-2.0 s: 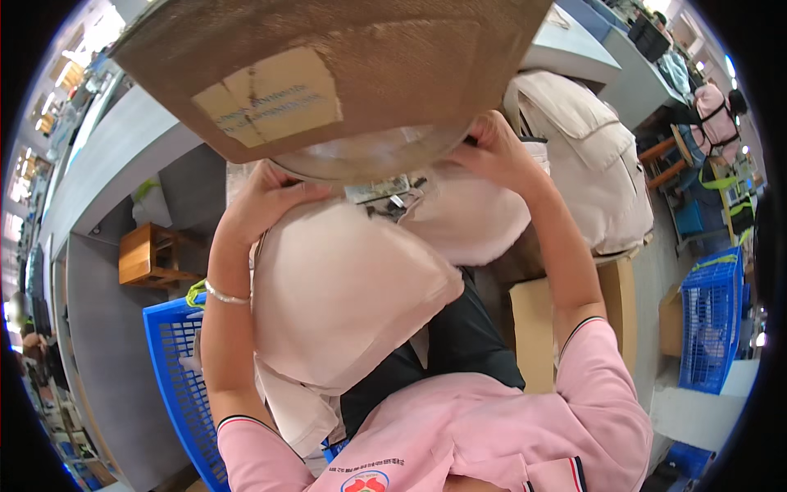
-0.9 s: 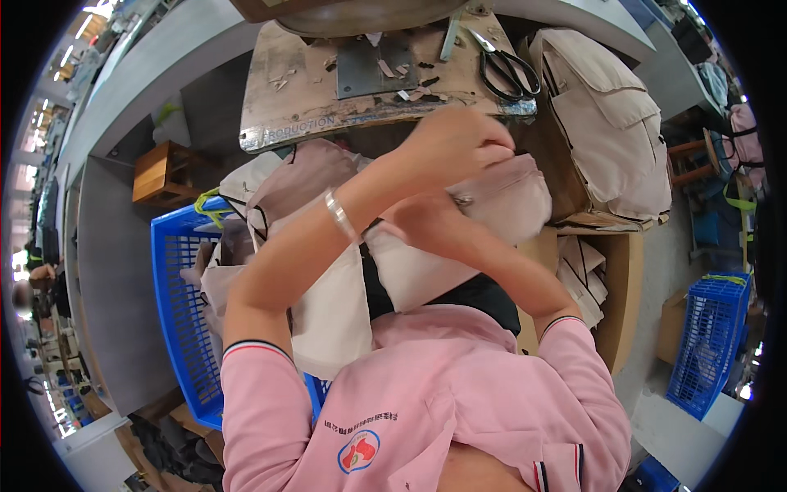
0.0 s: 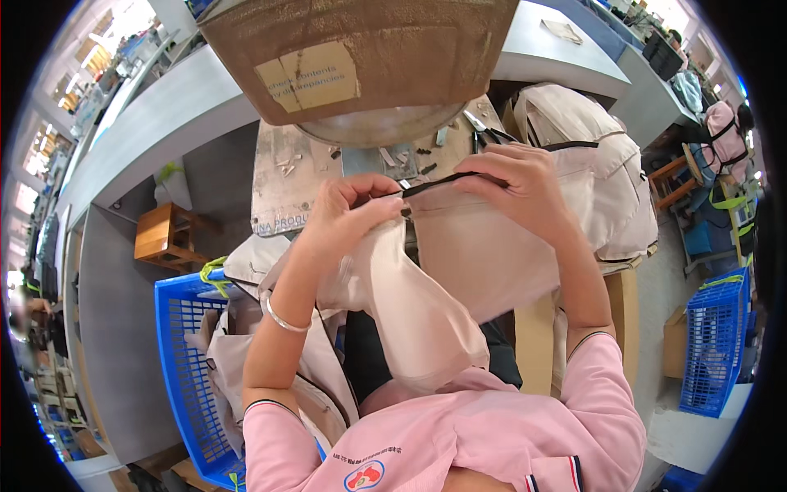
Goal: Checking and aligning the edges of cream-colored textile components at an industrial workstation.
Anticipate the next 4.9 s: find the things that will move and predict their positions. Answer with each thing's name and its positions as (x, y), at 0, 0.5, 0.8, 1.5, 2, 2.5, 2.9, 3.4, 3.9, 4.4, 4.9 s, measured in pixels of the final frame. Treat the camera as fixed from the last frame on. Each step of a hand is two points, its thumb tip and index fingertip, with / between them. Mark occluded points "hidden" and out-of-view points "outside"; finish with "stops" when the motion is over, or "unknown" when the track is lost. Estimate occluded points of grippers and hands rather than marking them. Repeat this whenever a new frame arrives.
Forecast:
cream fabric panel with black trim: (489, 240) (466, 169) (467, 161) (473, 165) (577, 354) (562, 347) hidden hidden hidden hidden hidden
cream fabric panel with black trim: (406, 301) (403, 263) (399, 261) (399, 267) (443, 300) (521, 285) (548, 213) (465, 197) (461, 196) (461, 195) (594, 260)
cream fabric panel with black trim: hidden hidden hidden hidden (319, 311) (319, 311) (351, 296) (353, 264) (359, 253) (363, 251) (384, 313)
left hand: (394, 204)/(396, 201) (374, 161)/(376, 153) (369, 163)/(370, 152) (359, 172)/(363, 167) (492, 225)/(481, 215) (477, 292)/(464, 247) (406, 263)/(425, 231) (379, 174)/(385, 178) (365, 149)/(367, 162) (360, 139)/(364, 156) (393, 191)/(401, 193)
right hand: (465, 184)/(466, 168) (437, 151)/(433, 137) (436, 146)/(432, 136) (488, 170)/(487, 157) (609, 266)/(608, 256) (439, 282)/(439, 257) (472, 205)/(476, 198) (434, 152)/(436, 145) (426, 137)/(428, 125) (432, 137)/(433, 128) (631, 239)/(636, 236)

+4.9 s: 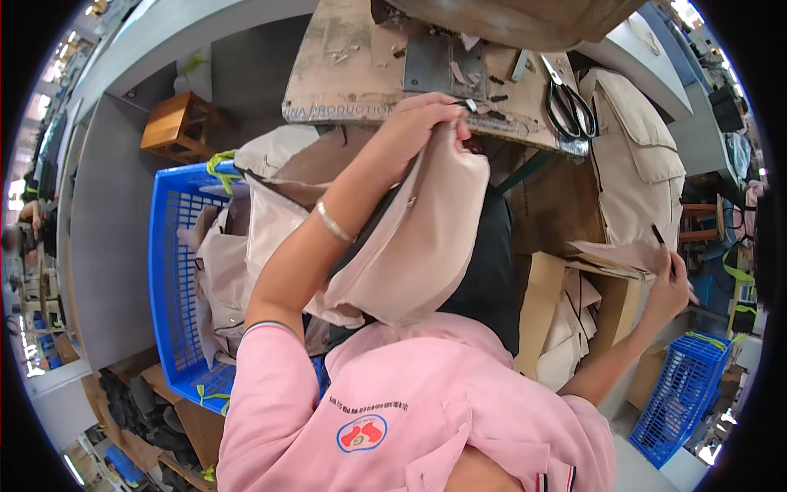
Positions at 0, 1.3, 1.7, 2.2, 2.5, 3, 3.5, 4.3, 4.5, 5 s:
cream fabric panel with black trim: (625, 256) (588, 311) hidden hidden hidden hidden hidden hidden hidden hidden
cream fabric panel with black trim: (412, 240) (527, 168) (536, 147) (533, 138) (531, 136) (631, 234) (567, 343) hidden hidden hidden
cream fabric panel with black trim: (280, 240) (414, 235) (416, 185) (428, 186) (430, 177) (428, 243) (445, 274) (500, 238) (534, 223) (523, 172)
cream fabric panel with black trim: hidden hidden hidden hidden hidden (336, 175) (336, 175) (413, 212) (425, 206) (408, 175)
left hand: (456, 110)/(463, 115) (448, 146)/(446, 129) (442, 82)/(447, 79) (436, 63)/(441, 54) (420, 50)/(425, 40) (496, 183)/(491, 173) (558, 270)/(566, 257) (438, 187)/(445, 167) (452, 145)/(458, 131) (435, 73)/(436, 71)
right hand: (663, 252)/(667, 251) (547, 137)/(553, 128) (534, 90)/(536, 80) (541, 77)/(539, 64) (551, 70)/(551, 66) (665, 226)/(668, 231) (461, 232)/(453, 208) (501, 169)/(499, 153) (507, 140)/(506, 124) (486, 73)/(483, 59)

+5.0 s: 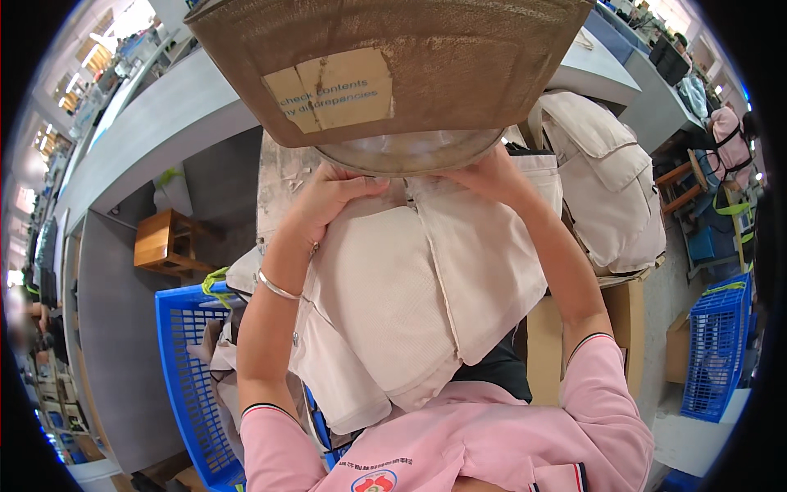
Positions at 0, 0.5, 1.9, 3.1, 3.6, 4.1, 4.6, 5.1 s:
cream fabric panel with black trim: (381, 295) (377, 291) (526, 422) (495, 347) (486, 231) (486, 220) (512, 221) (595, 385)
cream fabric panel with black trim: (334, 375) (334, 375) (368, 451) (404, 394) (407, 279) (416, 265) (399, 264) (450, 346)
left hand: (384, 185)/(386, 179) (360, 173)/(367, 161) (474, 368)/(484, 355) (447, 327)/(437, 300) (394, 192)/(398, 188) (385, 177)/(384, 162) (339, 178)/(345, 176) (447, 282)/(438, 265)
right hand: (431, 168)/(426, 154) (456, 151)/(453, 136) (689, 345)/(669, 300) (478, 306)/(482, 290) (427, 181)/(418, 169) (430, 163)/(421, 141) (505, 169)/(503, 160) (636, 296)/(640, 280)

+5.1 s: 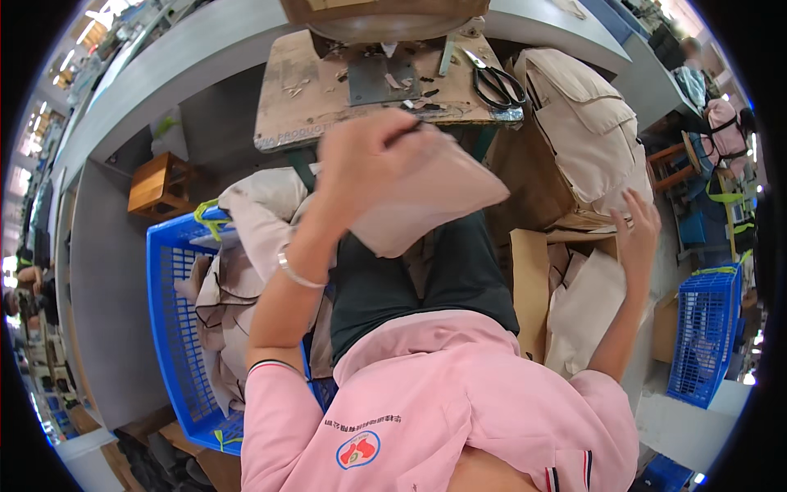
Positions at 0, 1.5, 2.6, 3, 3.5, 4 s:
cream fabric panel with black trim: (584, 307) (593, 288) stops
cream fabric panel with black trim: (424, 191) (499, 218) (620, 226) (514, 231) (475, 158) (464, 118)
cream fabric panel with black trim: (264, 234) (348, 300) (406, 287) (386, 275) (361, 208) (356, 186)
left hand: (422, 140)/(414, 131) (441, 242)/(451, 271) (470, 208)/(470, 207) (450, 193)/(450, 191) (390, 113)/(395, 116) (376, 85)/(380, 86)
right hand: (617, 209)/(619, 194) (481, 202)/(492, 196) (587, 245)/(571, 194) (485, 209)/(484, 187) (430, 119)/(432, 108) (407, 87)/(401, 82)

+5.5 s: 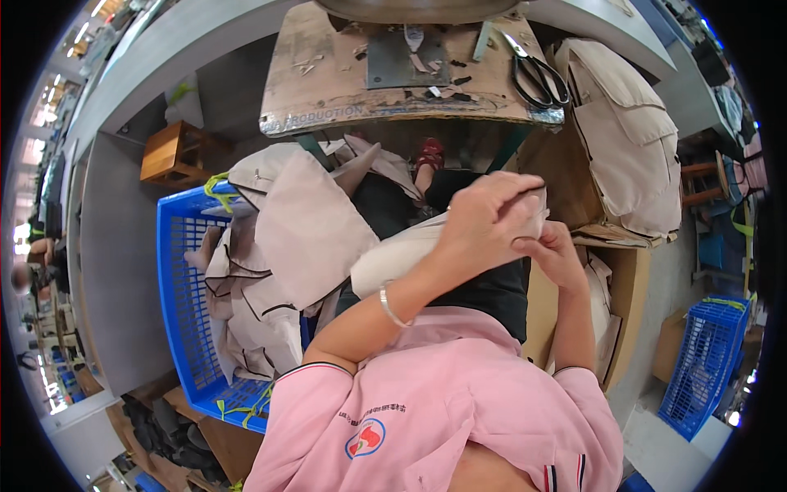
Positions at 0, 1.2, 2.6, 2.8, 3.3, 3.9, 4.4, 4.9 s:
cream fabric panel with black trim: (412, 252) (571, 237) (487, 78) (490, 82) (536, 153) (592, 295) stops
cream fabric panel with black trim: (310, 228) (422, 249) (401, 136) (404, 136) (405, 154) (469, 172) (554, 185) (559, 268)
cream fabric panel with black trim: hidden (314, 308) (314, 308) (314, 308) (314, 308) (314, 308) (383, 278) (429, 293)
left hand: (521, 198)/(522, 183) (500, 301)/(501, 291) (399, 67)/(405, 65) (399, 62)/(404, 57) (393, 77)/(401, 79) (541, 153)/(537, 143) (419, 216)/(422, 200) (550, 323)/(548, 316)
right hand: (520, 247)/(514, 234) (631, 266)/(621, 250) (447, 62)/(433, 51) (450, 61)/(436, 51) (552, 129)/(556, 131) (442, 236)/(424, 213) (478, 188)/(476, 173) (653, 393)/(652, 396)

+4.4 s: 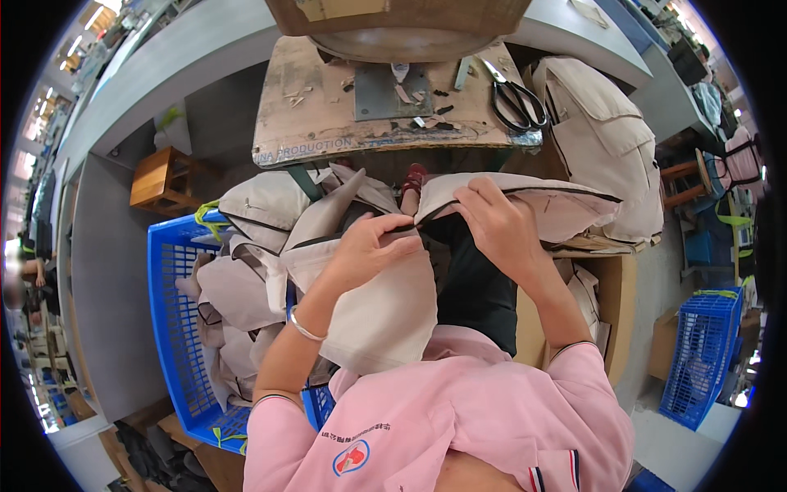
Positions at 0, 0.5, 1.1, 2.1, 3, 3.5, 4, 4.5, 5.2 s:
cream fabric panel with black trim: (535, 207) (541, 280) (499, 303) (522, 306) (492, 105) (490, 96) (613, 252) (594, 323) (594, 323)
cream fabric panel with black trim: (375, 301) (421, 314) (397, 323) (425, 301) (394, 195) (395, 193) (403, 240) (485, 238) (510, 286)
cream fabric panel with black trim: hidden (306, 295) (306, 295) (306, 295) (306, 295) (306, 295) (306, 295) (306, 295) (403, 322)
left hand: (409, 241)/(411, 226) (539, 333)/(536, 328) (500, 340)/(507, 333) (462, 256)/(462, 238) (393, 103)/(397, 88) (376, 95)/(378, 90) (423, 155)/(417, 152) (528, 198)/(516, 185) (500, 288)/(493, 282)
right hand: (465, 213)/(462, 198) (643, 386)/(641, 388) (579, 447)/(581, 428) (476, 259)/(473, 237) (418, 93)/(411, 90) (437, 86)/(431, 79) (624, 208)/(625, 201) (417, 254)/(406, 236) (501, 214)/(499, 209)

